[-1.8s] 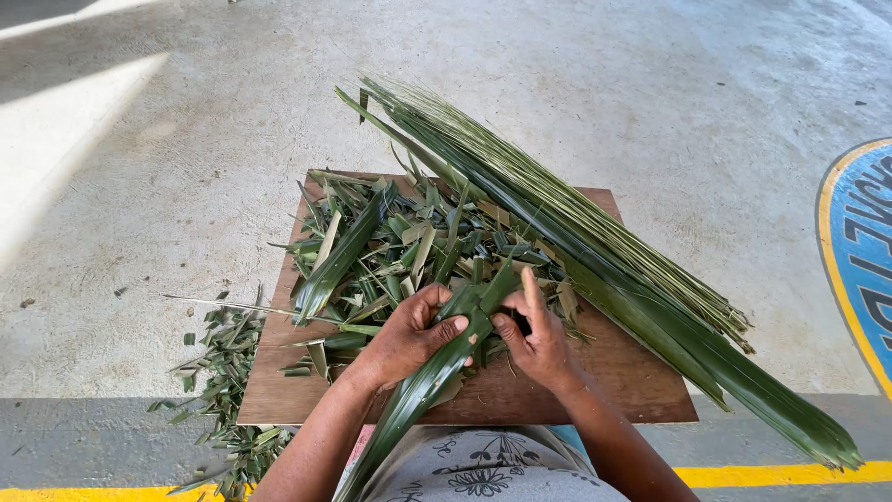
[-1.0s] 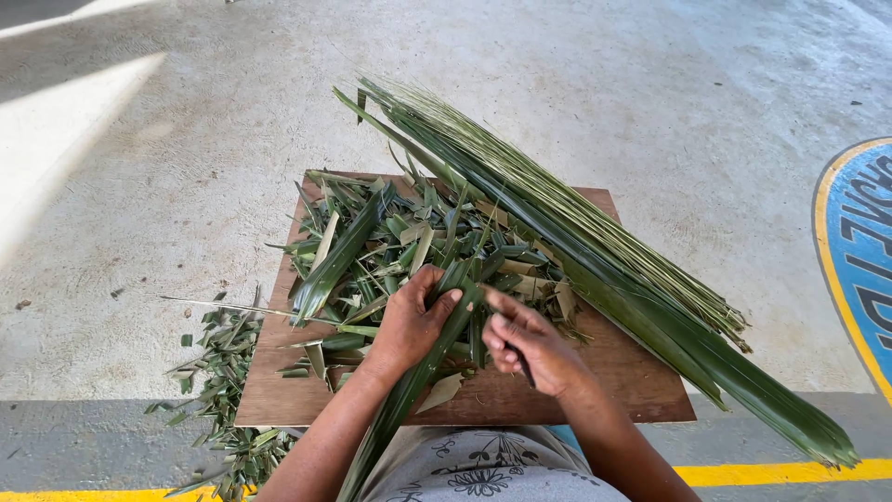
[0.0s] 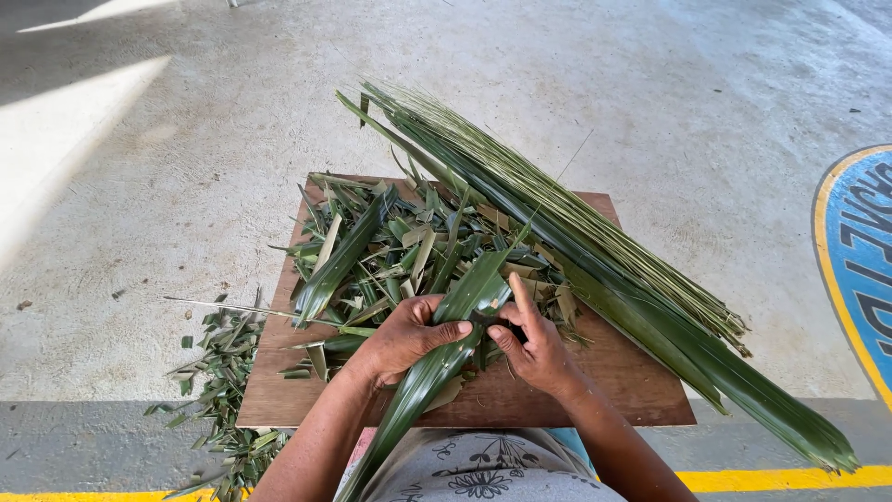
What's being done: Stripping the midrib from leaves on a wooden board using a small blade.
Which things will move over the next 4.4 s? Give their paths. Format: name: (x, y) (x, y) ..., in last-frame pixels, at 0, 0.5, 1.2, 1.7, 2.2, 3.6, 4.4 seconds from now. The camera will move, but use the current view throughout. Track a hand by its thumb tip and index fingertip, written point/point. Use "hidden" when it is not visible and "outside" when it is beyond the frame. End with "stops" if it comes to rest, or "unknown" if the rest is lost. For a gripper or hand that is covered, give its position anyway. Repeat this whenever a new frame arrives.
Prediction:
long green palm leaf: (440, 360) (446, 360) (441, 343) (445, 351) (448, 362) (470, 319) (462, 343)
small dark knife: (510, 329) (544, 294) (520, 352) (500, 329) hidden (523, 295) (525, 349)
left hand: (467, 329)/(472, 320) (468, 350)/(466, 344) (469, 321)/(471, 311) (469, 331)/(473, 323) (473, 352)/(475, 348) (482, 352)/(462, 276) (481, 315)/(483, 315)
right hand: (494, 329)/(514, 273) (527, 294)/(525, 265) (506, 310)/(487, 292) (493, 330)/(474, 313) (507, 305)/(504, 282) (488, 304)/(486, 304) (515, 308)/(490, 298)

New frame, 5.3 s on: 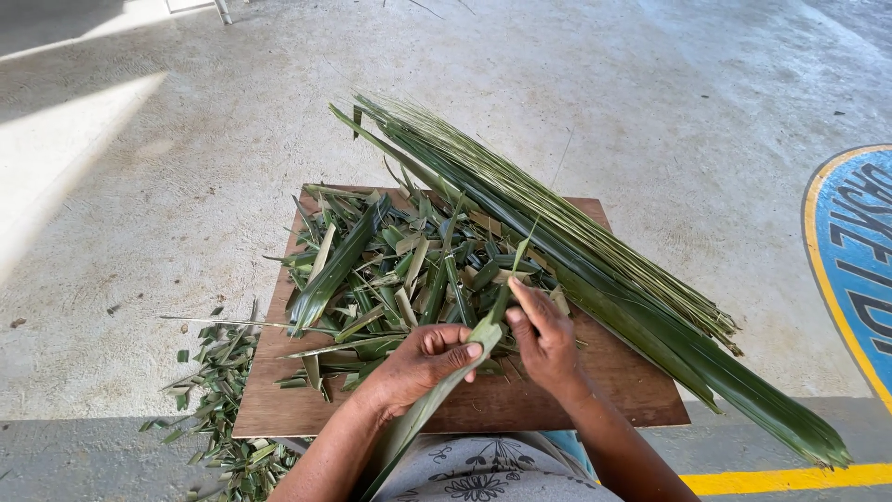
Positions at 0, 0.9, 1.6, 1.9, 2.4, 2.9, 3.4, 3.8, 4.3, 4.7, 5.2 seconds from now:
long green palm leaf: (457, 371) (446, 347) (453, 360) (447, 366) (451, 373) (440, 364) (447, 372) (449, 396) (444, 387) (448, 385) (445, 394)
small dark knife: hidden (516, 356) (504, 335) (514, 333) (517, 331) (496, 331) (478, 330) (522, 312) (491, 319) (487, 336) (543, 308)
left hand: (479, 350)/(477, 363) (460, 319)/(458, 327) (472, 334)/(477, 343) (470, 344)/(472, 358) (476, 346)/(485, 359) (463, 330)/(468, 329) (470, 345)/(477, 361) (466, 380)/(468, 395) (463, 355)/(474, 352) (470, 348)/(477, 363) (469, 368)/(476, 384)
right hand: (509, 313)/(514, 278) (501, 311)/(481, 298) (490, 333)/(482, 306) (500, 340)/(520, 285) (502, 330)/(529, 281) (514, 303)/(514, 265) (488, 340)/(471, 321) (519, 308)/(510, 285) (501, 328)/(487, 308) (493, 346)/(480, 325) (540, 285)/(527, 267)

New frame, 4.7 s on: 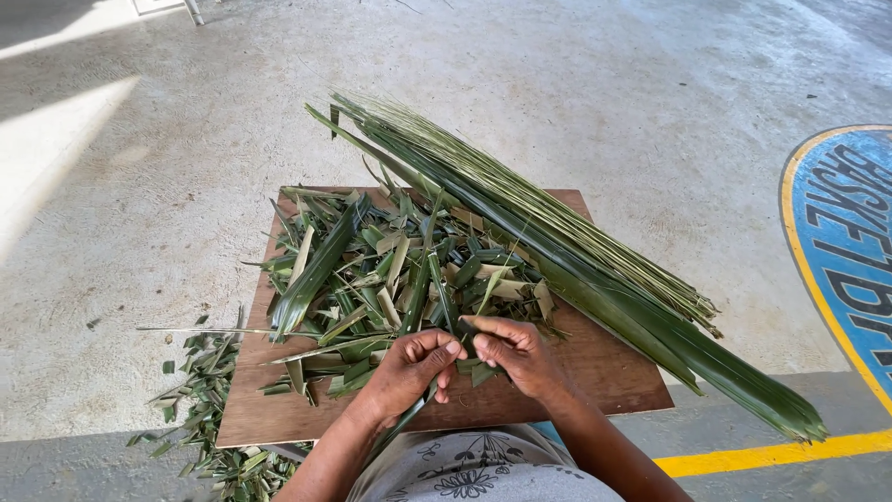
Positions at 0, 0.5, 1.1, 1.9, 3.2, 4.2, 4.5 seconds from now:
long green palm leaf: (435, 383) (432, 392) (437, 348) (437, 348) (427, 364) (446, 342) (446, 344)
small dark knife: (472, 332) (527, 301) (466, 351) (537, 305) hidden (472, 319) (477, 324)
left hand: (455, 345)/(464, 359) (455, 365)/(462, 380) (438, 341)/(435, 334) (433, 348)/(429, 344) (446, 318)/(454, 328) (443, 343)/(447, 313) (444, 345)/(448, 321)
right hand: (479, 342)/(465, 321) (523, 278)/(510, 261) (457, 331)/(445, 309) (526, 268)/(523, 249) (489, 328)/(478, 288) (468, 328)/(464, 293) (474, 332)/(469, 297)

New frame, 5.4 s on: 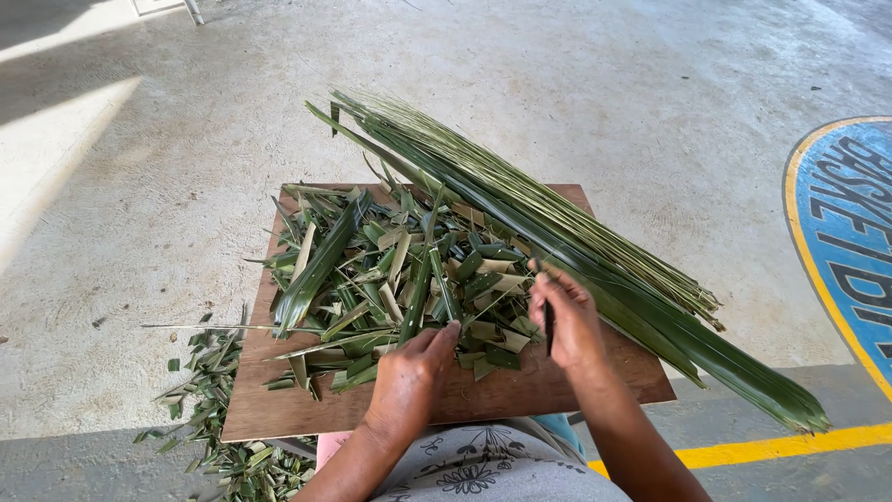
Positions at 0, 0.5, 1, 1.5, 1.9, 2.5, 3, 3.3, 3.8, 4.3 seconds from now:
long green palm leaf: (449, 342) (446, 365) (453, 372) (456, 314) (459, 318) (456, 350) (455, 355) (455, 366) (461, 326) (450, 311)
small dark knife: (546, 312) (498, 320) (543, 313) (501, 353) (505, 355) hidden hidden hidden hidden (491, 345)
left hand: (443, 348)/(452, 322) (463, 337)/(477, 344) (465, 354)/(478, 362) (458, 296)/(445, 287) (468, 311)/(457, 315) (483, 334)/(483, 341) (476, 330)/(480, 344) (480, 335)/(479, 360) (479, 321)/(471, 312) (460, 304)/(457, 314)
right hand: (543, 283)/(533, 266) (498, 331)/(482, 302) (540, 286)/(530, 273) (480, 314)/(468, 308) (489, 315)/(471, 304) (499, 325)/(499, 277) (494, 323)/(498, 276) (518, 296)/(521, 255) (494, 279)/(488, 279) (482, 311)/(466, 300)

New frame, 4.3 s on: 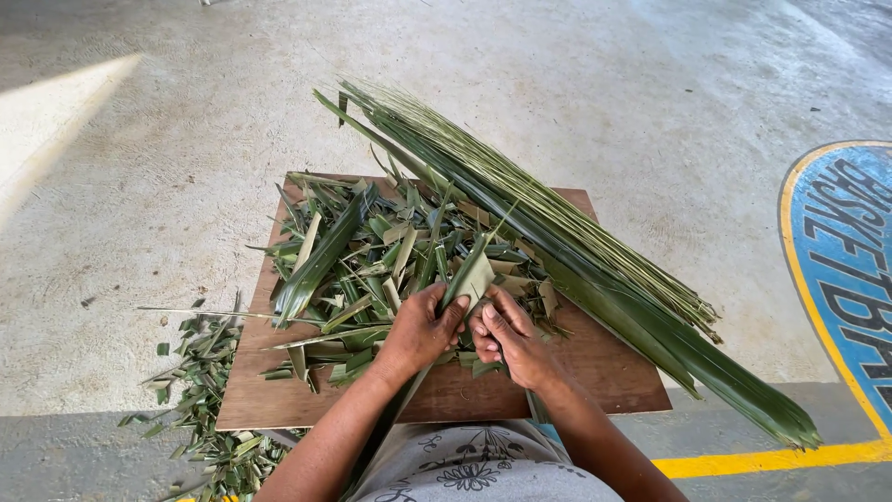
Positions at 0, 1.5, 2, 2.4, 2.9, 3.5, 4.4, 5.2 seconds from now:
long green palm leaf: (457, 307) (426, 330) (431, 339) (447, 333) (428, 344) (444, 347) (443, 336) (447, 371)
small dark knife: (496, 343) hidden hidden hidden hidden (517, 286) (506, 350) (520, 313)
left hand: (468, 300)/(464, 311) (444, 317)/(449, 323) (449, 325)/(451, 335) (466, 324)/(464, 336) (439, 323)/(444, 347) (460, 324)/(472, 314) (457, 309)/(450, 286) (473, 340)/(477, 311)
right hand: (490, 308)/(473, 296) (494, 359)/(507, 292) (527, 396)/(536, 384) (478, 300)/(473, 298) (505, 280)/(501, 282) (486, 294)/(476, 294) (490, 313)/(464, 297) (501, 309)/(524, 256)

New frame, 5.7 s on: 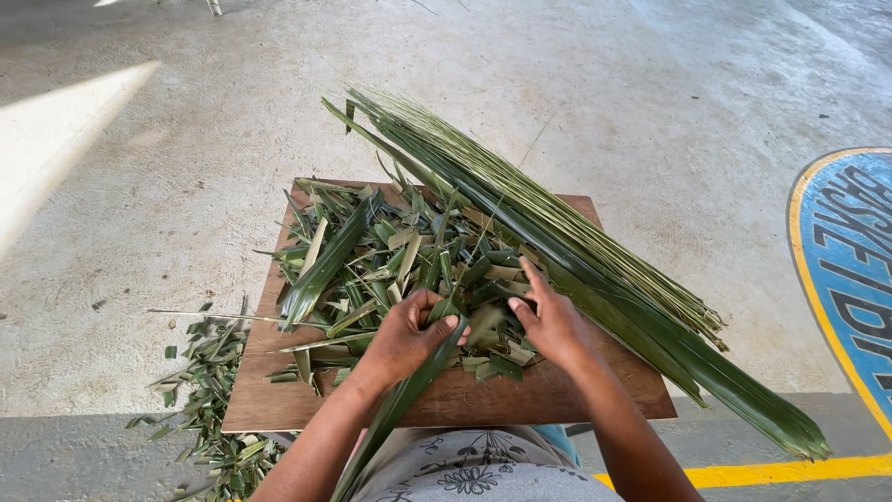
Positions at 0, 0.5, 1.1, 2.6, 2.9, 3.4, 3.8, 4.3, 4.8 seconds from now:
long green palm leaf: (432, 357) (453, 332) (449, 339) (454, 365) (464, 349) (449, 343) (456, 336) (459, 363) (441, 344)
small dark knife: (497, 314) (473, 310) (559, 305) (516, 360) (499, 316) (526, 344) (510, 371) (517, 335) (527, 320)
left hand: (454, 318)/(452, 317) (464, 325)/(459, 321) (466, 343)/(462, 338) (475, 348)/(467, 344) (480, 356)/(461, 332) (460, 342)/(452, 335) (473, 324)/(466, 319) (478, 346)/(484, 338) (462, 327)/(461, 321)
right hand: (512, 306)/(526, 258) (481, 322)/(473, 301) (558, 275)/(552, 258) (502, 328)/(482, 303) (498, 323)/(484, 308) (516, 313)/(501, 289) (499, 335)/(478, 314) (502, 333)/(507, 282) (521, 284)/(529, 247)

